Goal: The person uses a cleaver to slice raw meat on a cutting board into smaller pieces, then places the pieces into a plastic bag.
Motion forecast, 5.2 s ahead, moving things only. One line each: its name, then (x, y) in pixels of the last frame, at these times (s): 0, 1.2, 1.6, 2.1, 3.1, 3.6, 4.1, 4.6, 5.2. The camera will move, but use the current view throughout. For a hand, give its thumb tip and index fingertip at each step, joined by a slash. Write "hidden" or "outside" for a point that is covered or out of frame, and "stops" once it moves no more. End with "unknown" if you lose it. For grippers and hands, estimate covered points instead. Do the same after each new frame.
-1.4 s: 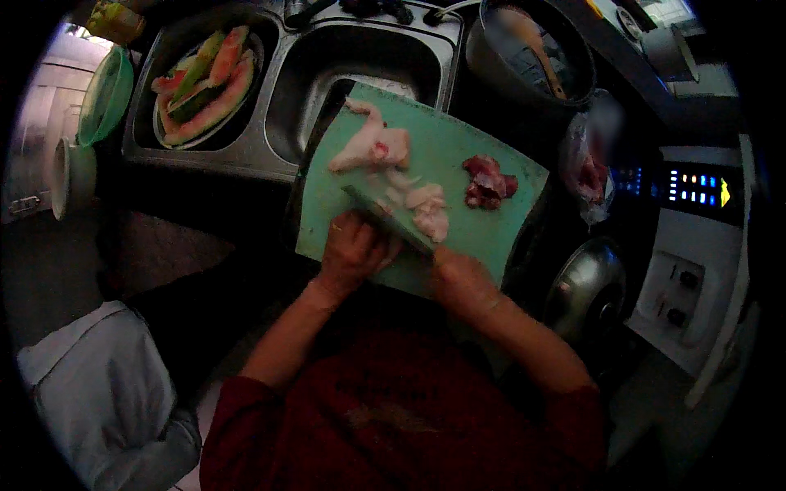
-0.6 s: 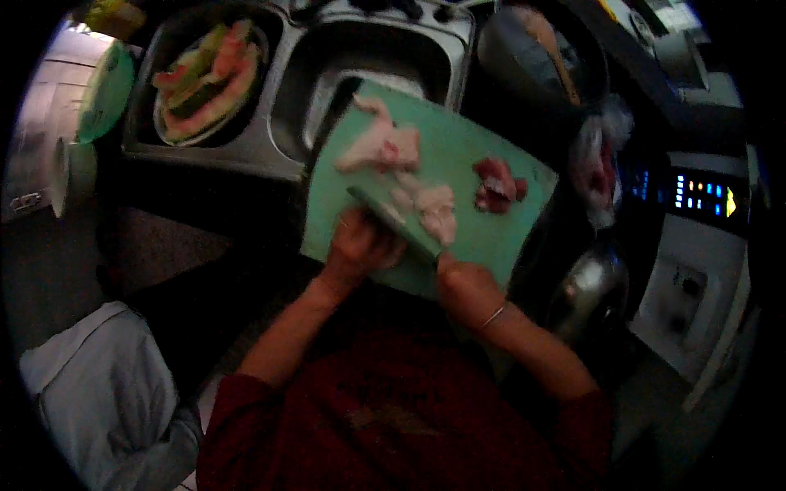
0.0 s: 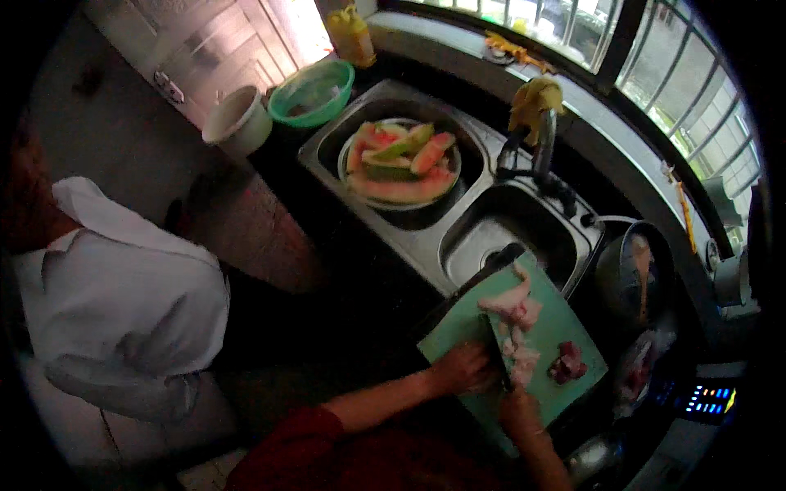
steel cleaver: (497, 352) (502, 347) (533, 357) (523, 367) (516, 366) (516, 366) (516, 366) (516, 366) (510, 362)
slab of pale fatty meat: hidden hidden (493, 363) (470, 367) hidden hidden (475, 361) (475, 361) (474, 369)
long green watermelon rind: (400, 144) (400, 144) (400, 144) (400, 144) (408, 143) (421, 153) (410, 146) stops
left hand: (486, 376)/(493, 362) (480, 375)/(486, 350) (484, 378)/(496, 357) (464, 377)/(477, 356) (373, 275)/(378, 269) (377, 276)/(383, 269) (373, 278)/(379, 271) (395, 333)/(407, 321) (446, 382)/(469, 360)
right hand: (503, 398)/(508, 394) (510, 397)/(517, 385) (529, 402)/(541, 395) (531, 410)/(548, 394) (398, 150)/(416, 153) (428, 174)/(425, 170) (407, 197)/(406, 200) (403, 304)/(405, 296) (515, 424)/(530, 405)

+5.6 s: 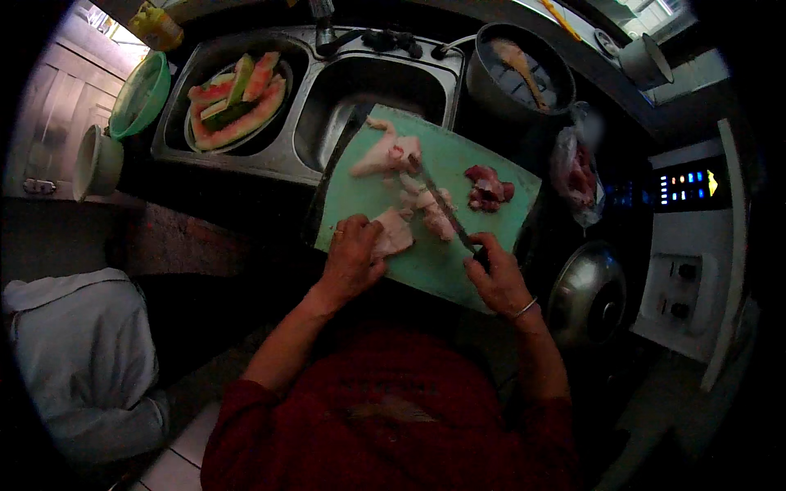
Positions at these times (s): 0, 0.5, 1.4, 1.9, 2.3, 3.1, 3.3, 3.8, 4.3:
steel cleaver: (440, 203) (414, 243) (403, 238) (405, 234) (382, 218) (364, 201) (387, 220) (413, 201) (405, 237)
slab of pale fatty meat: (391, 233) (399, 227) (399, 228) (401, 226) (392, 216) (379, 207) (396, 225) (383, 221) (384, 218)
left hand: (375, 258)/(381, 226) (406, 253)/(406, 233) (402, 253)/(399, 230) (401, 250)/(400, 226) (392, 247)/(393, 220) (387, 240)/(386, 220) (397, 249)/(396, 229) (379, 238)/(380, 226) (386, 242)/(384, 225)
right hand: (470, 263)/(473, 243) (463, 289)/(465, 287) (459, 281)/(459, 275) (459, 274)/(457, 269) (439, 258)/(438, 250) (415, 237)/(416, 229) (434, 259)/(436, 252) (450, 242)/(456, 235) (453, 278)/(454, 273)

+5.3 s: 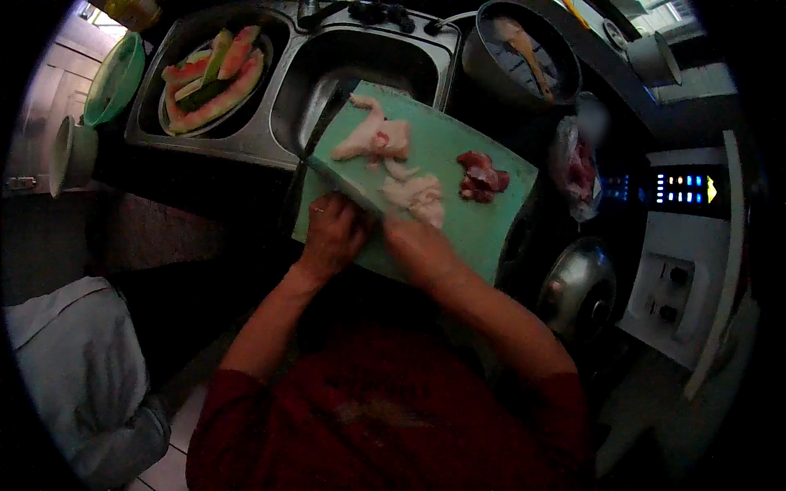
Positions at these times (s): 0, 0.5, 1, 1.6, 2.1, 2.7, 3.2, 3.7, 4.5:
steel cleaver: (346, 188) (354, 181) (464, 189) (440, 201) (489, 187) (484, 229) (481, 225) (517, 258) (513, 254)
slab of pale fatty meat: (366, 206) (362, 205) (352, 205) (349, 216) (342, 215) stops
left hand: (361, 223)/(360, 201) (357, 221)/(356, 207) (352, 209)/(349, 183) (337, 209)/(336, 194) (301, 215)/(307, 209) (241, 154)/(275, 150) (266, 126)/(278, 126) (332, 23)/(347, 35) (330, 21)/(343, 29)
right hand: (398, 242)/(400, 234) (401, 231)/(404, 222) (468, 233)/(469, 243) (451, 241)/(454, 254) (481, 235)/(477, 249) (477, 278)/(464, 302) (472, 276)/(456, 298) (488, 310)/(483, 315) (482, 307)/(471, 323)

